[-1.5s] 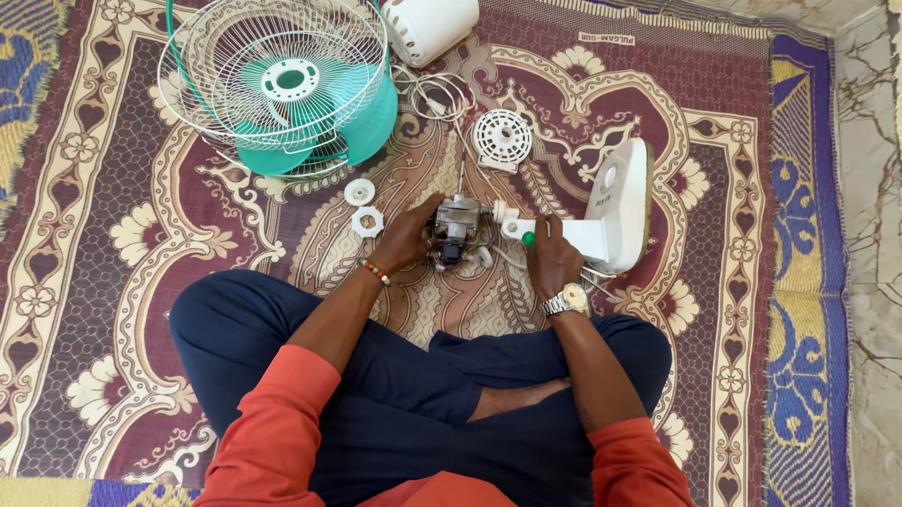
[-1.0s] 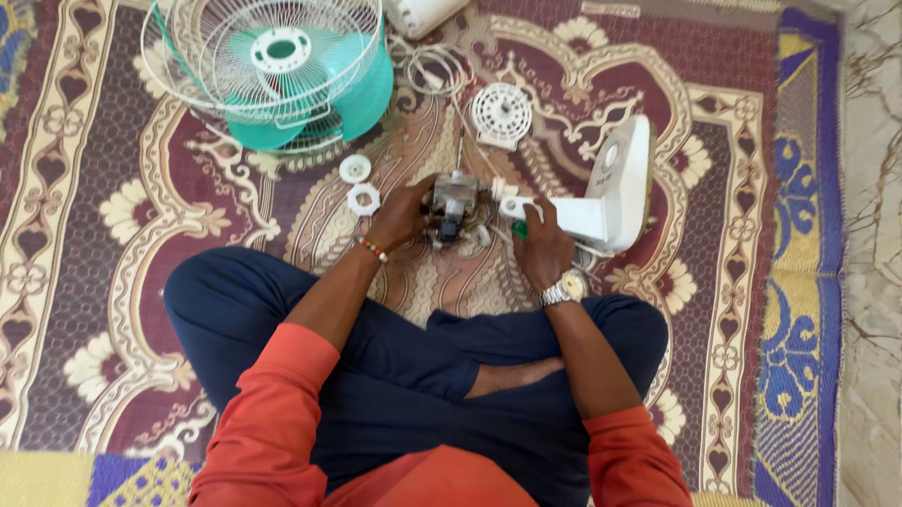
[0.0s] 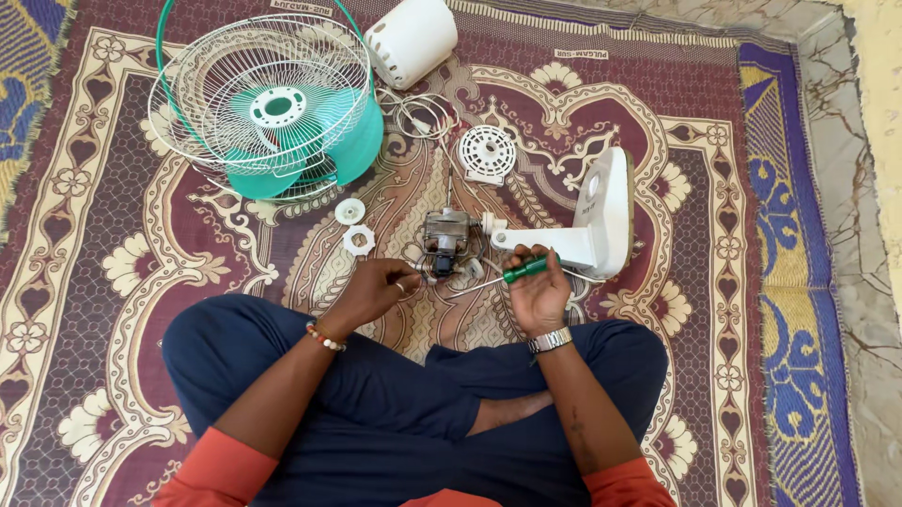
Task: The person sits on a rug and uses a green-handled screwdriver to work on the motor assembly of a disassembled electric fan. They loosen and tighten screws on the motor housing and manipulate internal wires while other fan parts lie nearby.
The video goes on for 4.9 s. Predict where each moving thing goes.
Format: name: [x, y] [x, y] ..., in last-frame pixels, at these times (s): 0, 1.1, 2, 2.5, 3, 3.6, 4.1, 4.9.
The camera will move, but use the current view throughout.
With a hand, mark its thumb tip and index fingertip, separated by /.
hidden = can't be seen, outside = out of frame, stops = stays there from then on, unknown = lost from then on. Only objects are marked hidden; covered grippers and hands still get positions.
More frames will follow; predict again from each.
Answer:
green-handled screwdriver: [503, 279] [474, 269] [463, 301] [457, 304] [458, 317] [452, 329] [455, 319] [454, 318]
left hand: [416, 282]/[417, 282] [424, 237]/[427, 238] [424, 231]/[418, 222] [428, 238]/[424, 235] [431, 249]/[435, 244] stops
right hand: [553, 252]/[535, 253] [483, 286]/[482, 281] [451, 317]/[456, 301] [448, 313]/[453, 306] [453, 322]/[455, 308] [449, 333]/[454, 323] [450, 321]/[451, 310] [450, 324]/[448, 310]

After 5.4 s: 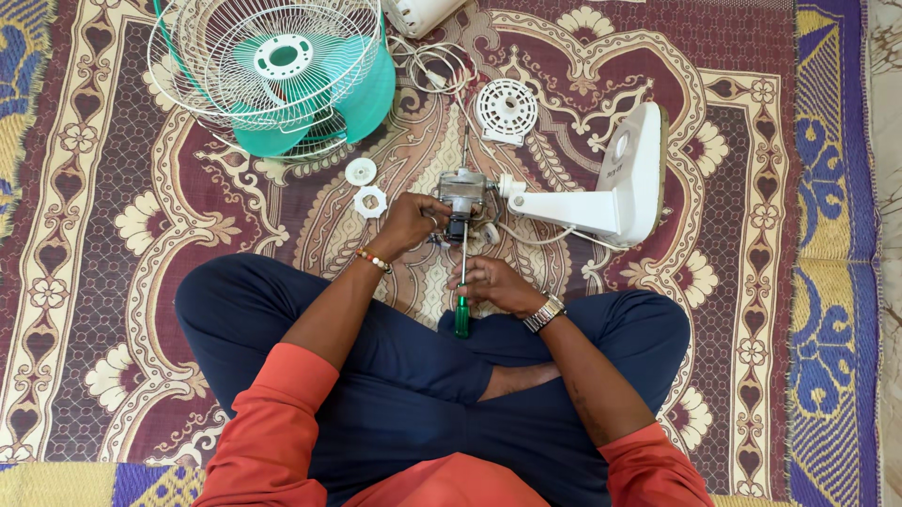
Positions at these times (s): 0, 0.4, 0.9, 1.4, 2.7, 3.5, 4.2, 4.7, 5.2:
left hand: [443, 220]/[449, 213] [445, 223]/[449, 217] [445, 222]/[449, 216] [444, 223]/[450, 216] [443, 223]/[448, 216] [443, 222]/[448, 216] [444, 225]/[450, 217] [442, 255]/[446, 250] [453, 270]/[456, 270]

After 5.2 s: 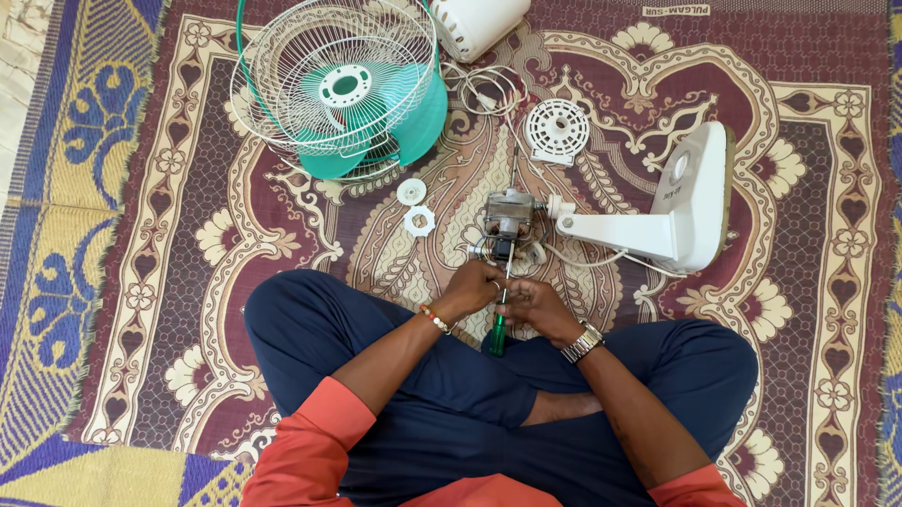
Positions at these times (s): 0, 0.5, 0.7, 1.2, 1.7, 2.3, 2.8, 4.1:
right hand: [501, 309]/[503, 297] [493, 316]/[504, 309] [482, 331]/[502, 331] [483, 328]/[495, 331] [486, 326]/[489, 326] [486, 328]/[483, 326] [489, 329]/[485, 323] [487, 321]/[482, 319]

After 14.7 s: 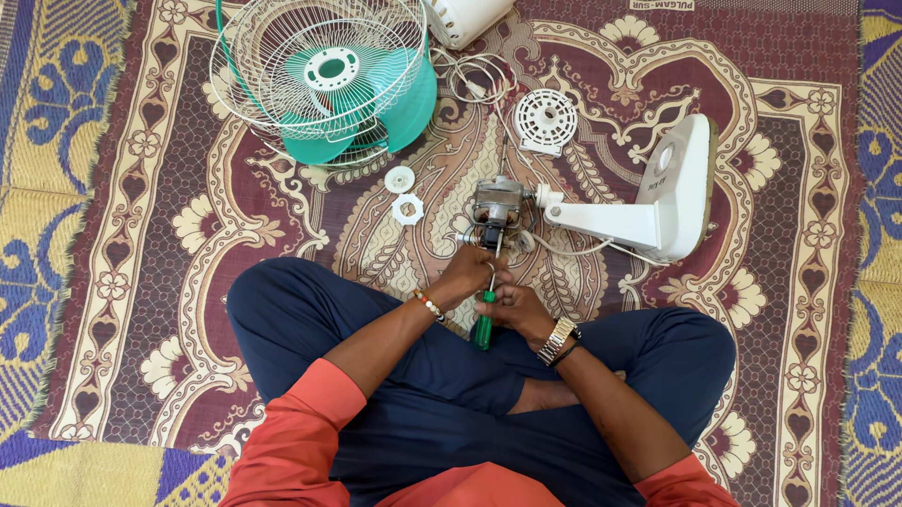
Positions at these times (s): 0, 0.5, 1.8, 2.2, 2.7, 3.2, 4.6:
green-handled screwdriver: [490, 292] [492, 292] [495, 292] [493, 293] [491, 294] [489, 295] [536, 255]
left hand: [492, 267]/[504, 271] [495, 265]/[506, 272] [491, 270]/[505, 271] [498, 268]/[506, 276] [491, 270]/[505, 277] [493, 270]/[505, 275] [470, 228]/[473, 227]
right hand: [480, 306]/[483, 306] [482, 303]/[481, 305] [482, 305]/[483, 301] [480, 307]/[484, 304] [484, 307]/[483, 306] [484, 308]/[481, 307] [509, 251]/[516, 254]

